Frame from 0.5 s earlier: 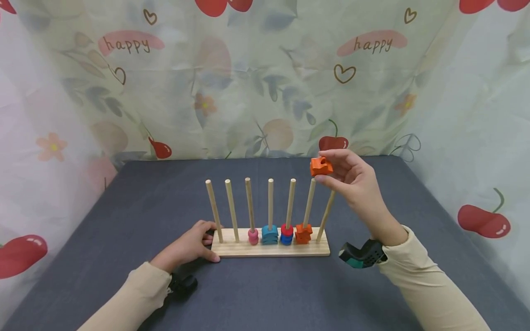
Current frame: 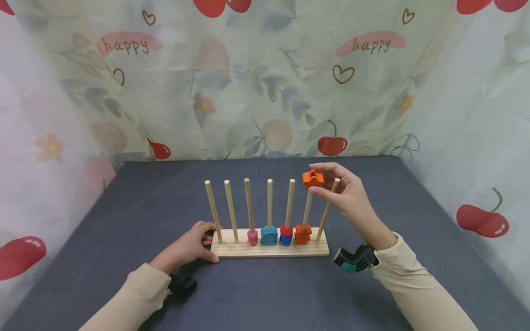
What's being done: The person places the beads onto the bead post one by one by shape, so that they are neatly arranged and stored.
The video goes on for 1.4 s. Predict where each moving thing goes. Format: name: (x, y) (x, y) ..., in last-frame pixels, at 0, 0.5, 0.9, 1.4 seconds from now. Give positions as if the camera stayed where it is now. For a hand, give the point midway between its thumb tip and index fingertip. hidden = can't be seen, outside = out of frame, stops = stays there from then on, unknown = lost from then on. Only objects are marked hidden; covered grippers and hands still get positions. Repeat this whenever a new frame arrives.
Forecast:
orange star-shaped bead: (313, 179) (309, 198) (306, 215) (305, 224)
right hand: (308, 178) (305, 199) (301, 216) (298, 227)

